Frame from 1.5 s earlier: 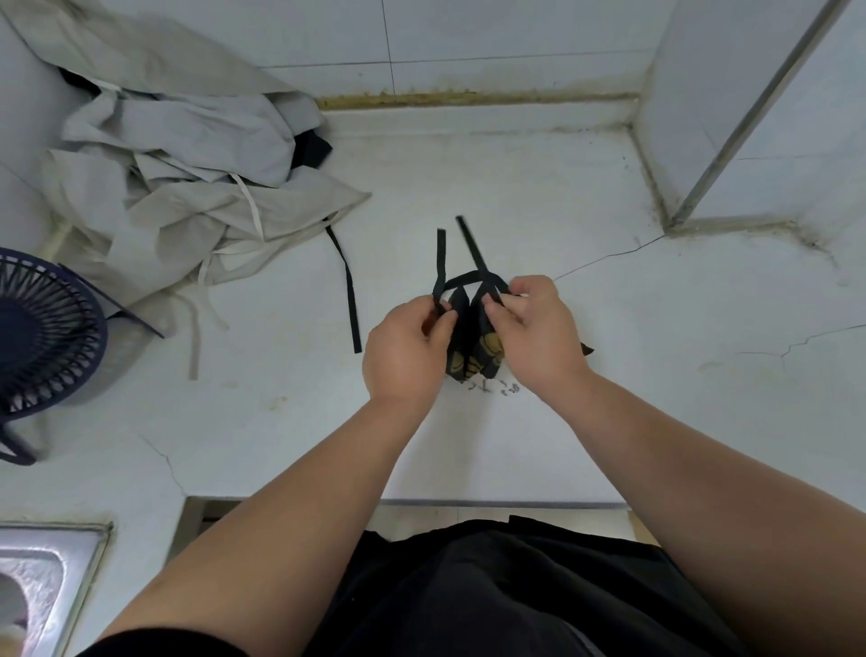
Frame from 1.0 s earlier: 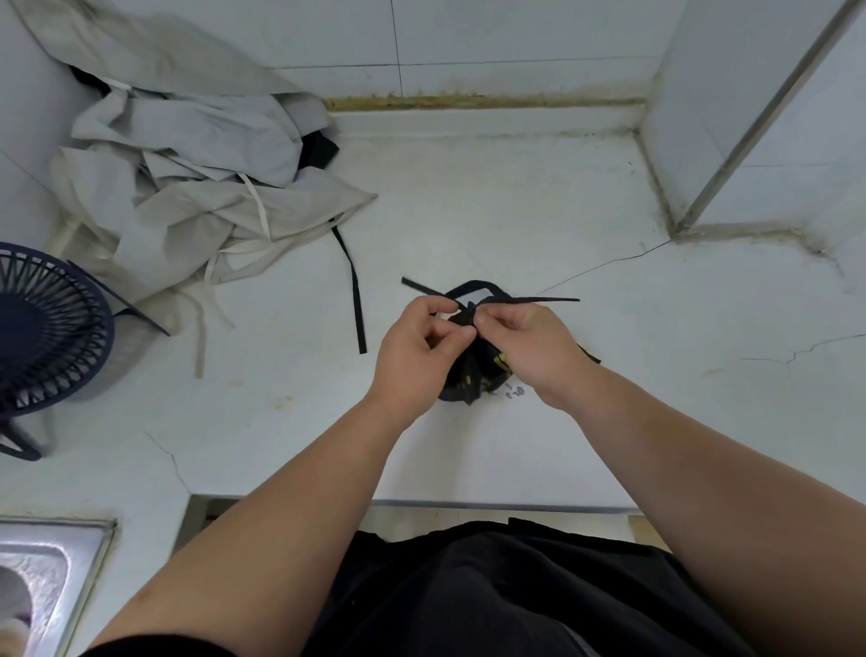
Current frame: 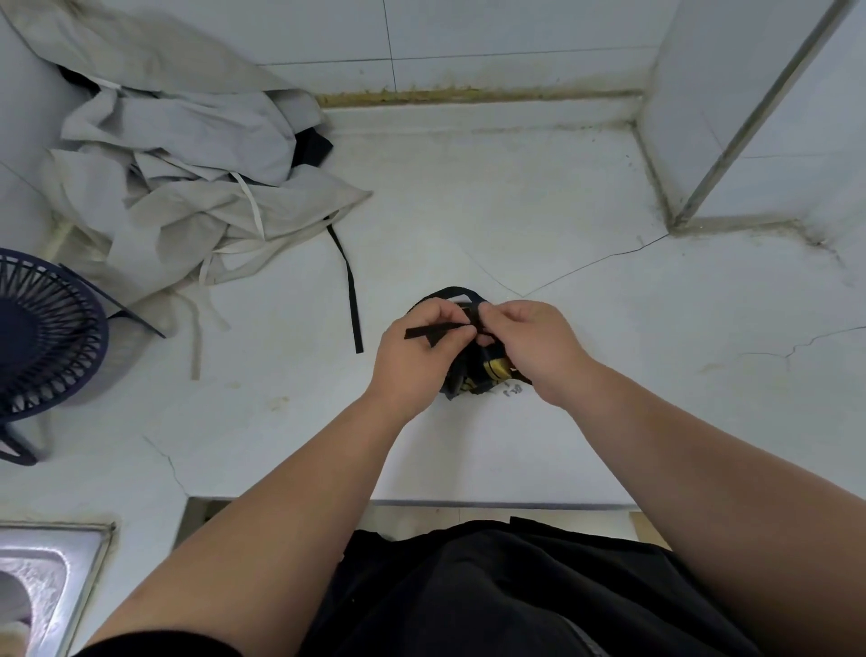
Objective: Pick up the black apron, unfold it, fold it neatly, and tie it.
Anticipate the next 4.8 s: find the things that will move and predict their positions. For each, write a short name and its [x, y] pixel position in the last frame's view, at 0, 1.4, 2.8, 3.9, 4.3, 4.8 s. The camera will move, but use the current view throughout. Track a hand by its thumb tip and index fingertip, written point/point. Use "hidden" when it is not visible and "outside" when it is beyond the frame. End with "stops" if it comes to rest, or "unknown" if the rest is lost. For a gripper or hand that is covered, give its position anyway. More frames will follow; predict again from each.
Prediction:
black apron with yellow print: [475, 359] [447, 351] [451, 339] [440, 335] [435, 347] [443, 353]
left hand: [470, 326]/[471, 326] [445, 304]/[450, 313] [428, 303]/[444, 302] [427, 315]/[426, 300] [410, 320]/[425, 317] [431, 318]/[430, 317]
right hand: [474, 302]/[469, 327] [445, 306]/[455, 314] [465, 293]/[467, 326] [445, 299]/[443, 318] [435, 308]/[431, 325] [450, 314]/[454, 331]

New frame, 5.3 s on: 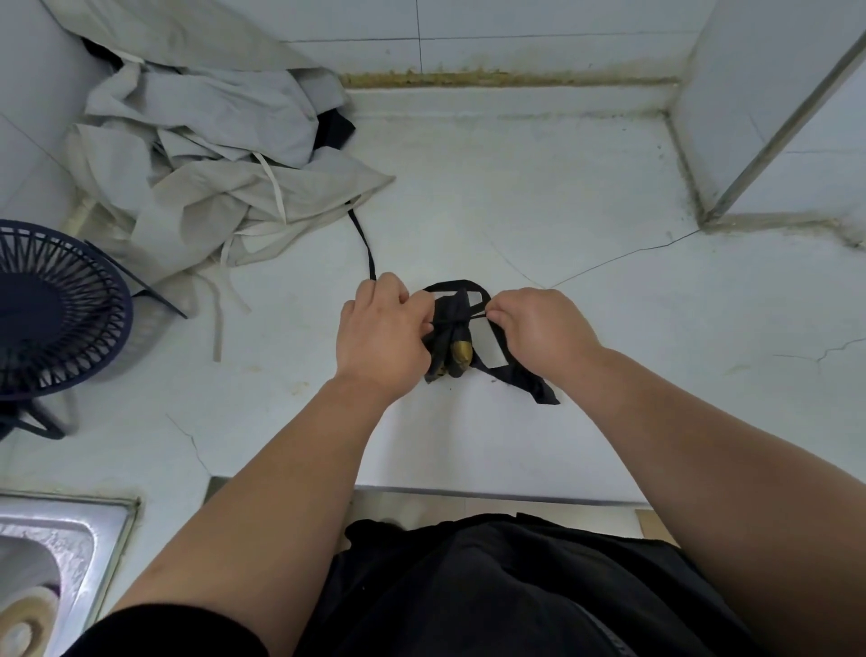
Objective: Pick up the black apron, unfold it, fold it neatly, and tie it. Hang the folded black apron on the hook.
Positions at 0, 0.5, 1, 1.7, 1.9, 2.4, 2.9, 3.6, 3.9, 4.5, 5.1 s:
black apron with yellow print: [452, 336] [445, 325] [444, 329] [523, 470] [595, 573] outside outside outside outside outside outside
left hand: [410, 314]/[417, 314] [441, 338]/[429, 329] [467, 351]/[466, 350] [575, 455]/[591, 477] [811, 469]/[759, 480] unknown
right hand: [494, 300]/[489, 307] [469, 315]/[482, 281] [553, 332]/[582, 348] outside outside unknown

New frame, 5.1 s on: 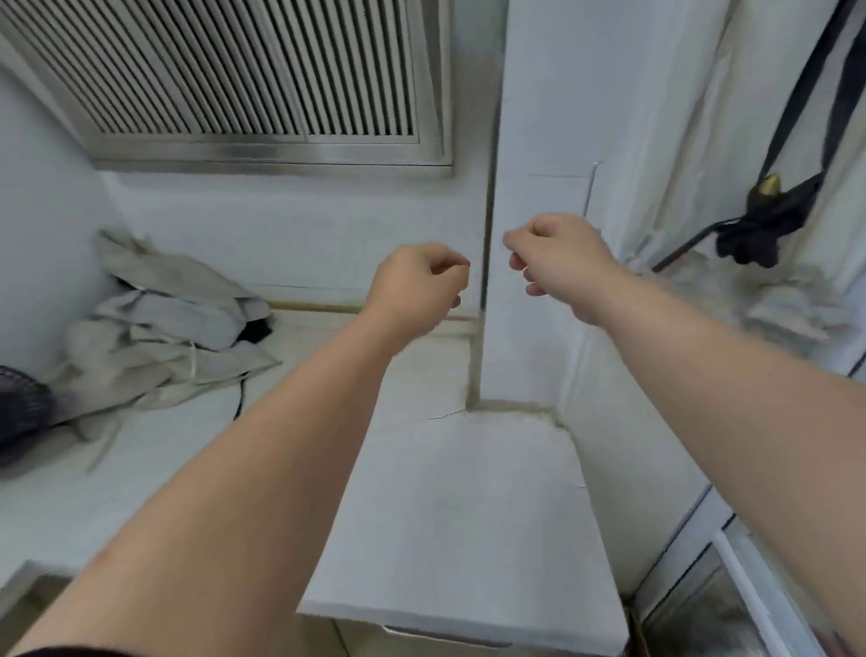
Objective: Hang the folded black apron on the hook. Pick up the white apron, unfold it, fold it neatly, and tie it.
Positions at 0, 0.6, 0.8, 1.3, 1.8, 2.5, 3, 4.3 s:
white apron with utensil print: [183, 298] [183, 298] [183, 298] [183, 298] [191, 294] [291, 407] [302, 431] [307, 369]
left hand: [450, 269]/[467, 271] [147, 266]/[154, 273] [129, 279]/[138, 282] [155, 322]/[111, 287] [169, 273]/[170, 264] [184, 353]/[190, 337] [195, 397]/[207, 387] [208, 305]/[214, 311]
right hand: [500, 240]/[495, 254] [192, 264]/[193, 276] [179, 278]/[184, 292] [199, 301]/[210, 306] [161, 296]/[195, 275] [251, 375]/[278, 353] [238, 386]/[265, 346] [310, 310]/[305, 309]

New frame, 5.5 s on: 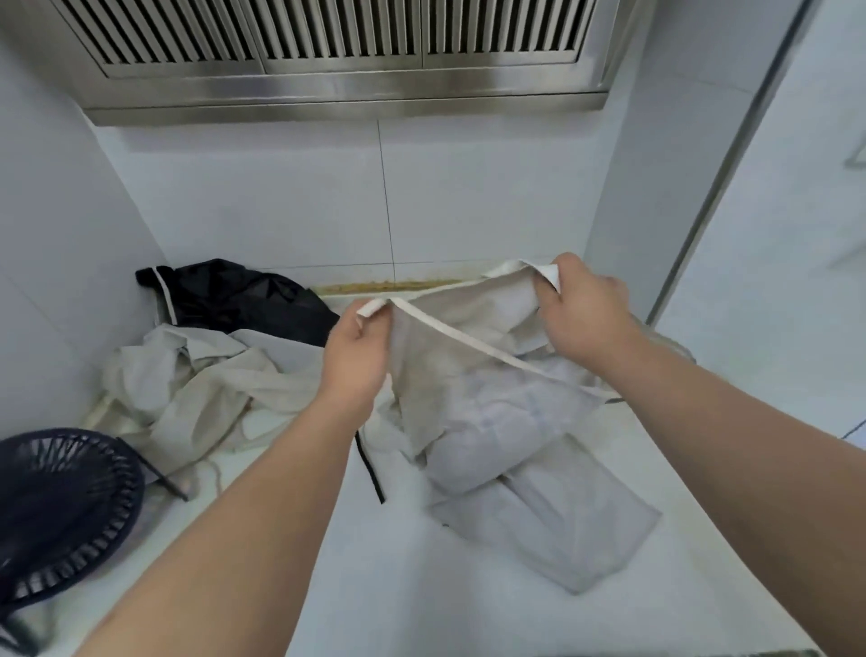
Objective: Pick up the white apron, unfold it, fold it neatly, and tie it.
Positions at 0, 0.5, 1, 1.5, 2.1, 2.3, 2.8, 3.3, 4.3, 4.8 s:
white apron with utensil print: [507, 413] outside outside hidden hidden outside outside outside outside [540, 505]
left hand: [384, 304]/[399, 302] [640, 612]/[609, 624] outside outside outside outside outside outside outside/[612, 571] [457, 274]/[465, 258]
right hand: [548, 269]/[554, 281] [845, 509]/[851, 551] outside outside outside outside outside outside [813, 553]/[770, 486] [594, 265]/[595, 225]

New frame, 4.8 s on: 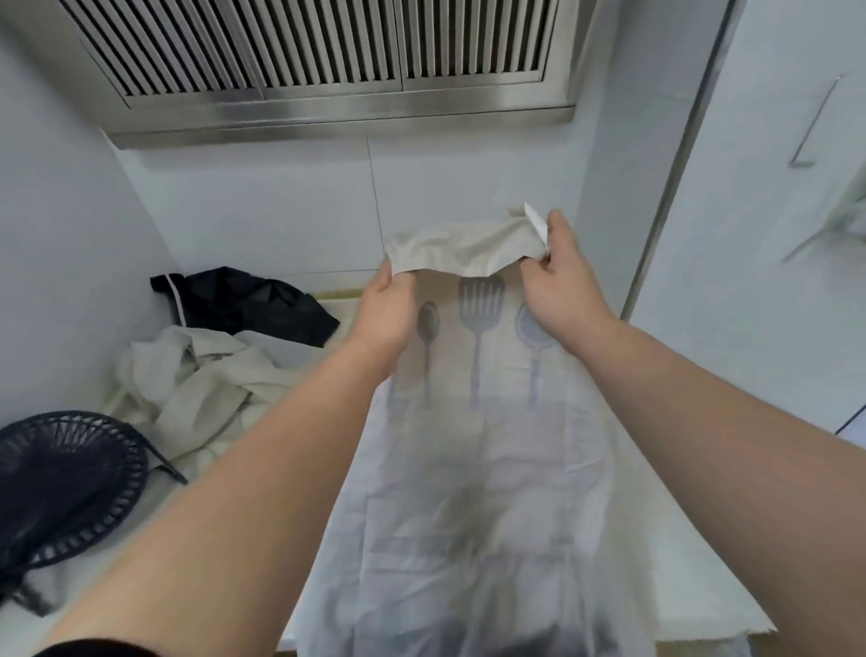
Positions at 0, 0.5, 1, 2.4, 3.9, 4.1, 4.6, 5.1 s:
white apron with utensil print: [474, 454] [480, 360] [466, 414] [482, 505] [442, 463] [451, 461] [464, 476] [486, 482]
left hand: [411, 263]/[421, 251] [431, 240]/[435, 239] [406, 337]/[396, 333] [428, 467]/[430, 463] [303, 430]/[275, 408] [326, 474]/[327, 493] [352, 515]/[368, 509] [336, 547]/[316, 555]
right hand: [533, 255]/[537, 221] [506, 234]/[504, 226] [485, 323]/[489, 308] [436, 412]/[432, 432] [410, 497]/[429, 446] [413, 474]/[428, 437] [388, 533]/[421, 482] [430, 541]/[442, 520]

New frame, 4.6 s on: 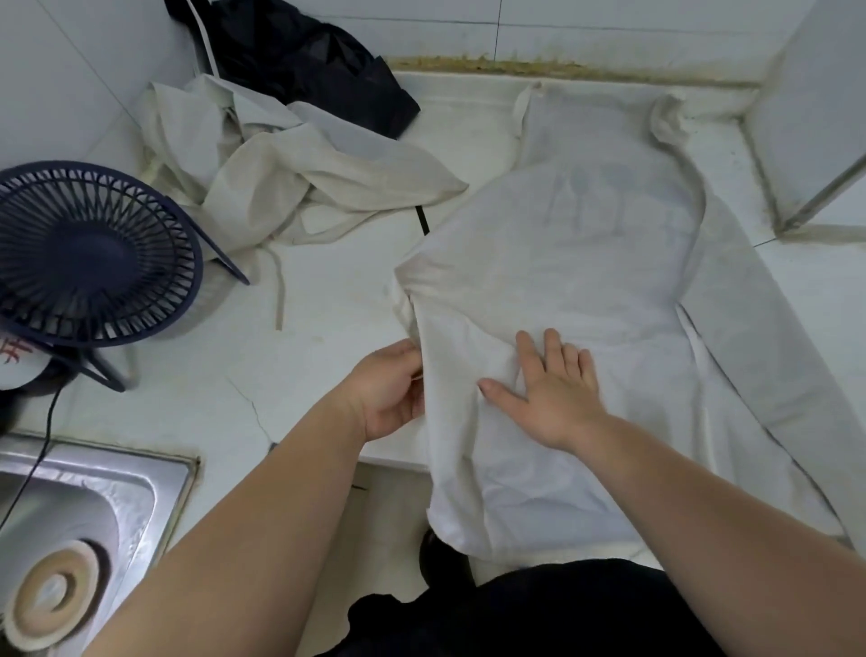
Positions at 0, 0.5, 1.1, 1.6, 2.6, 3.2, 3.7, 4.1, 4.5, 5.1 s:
white apron with utensil print: [582, 332] [612, 337] [626, 365] [649, 348] [644, 357] [636, 350] [645, 343] [634, 335] [617, 329] [617, 329]
left hand: [444, 354]/[461, 350] [429, 387]/[401, 389] [490, 453]/[481, 386] [705, 452]/[662, 430] [536, 478]/[524, 463] [484, 583]/[489, 570] [471, 527]/[466, 532] [445, 541]/[450, 548] [440, 530]/[442, 519] [469, 294]/[476, 293]
right hand: [483, 379]/[521, 328] [538, 398]/[548, 376] [551, 524]/[541, 437] [699, 420]/[688, 410] [584, 485]/[595, 415] [521, 476]/[528, 404] [514, 459]/[527, 394] [510, 457]/[512, 394] [530, 431]/[531, 381] [541, 304]/[542, 250]

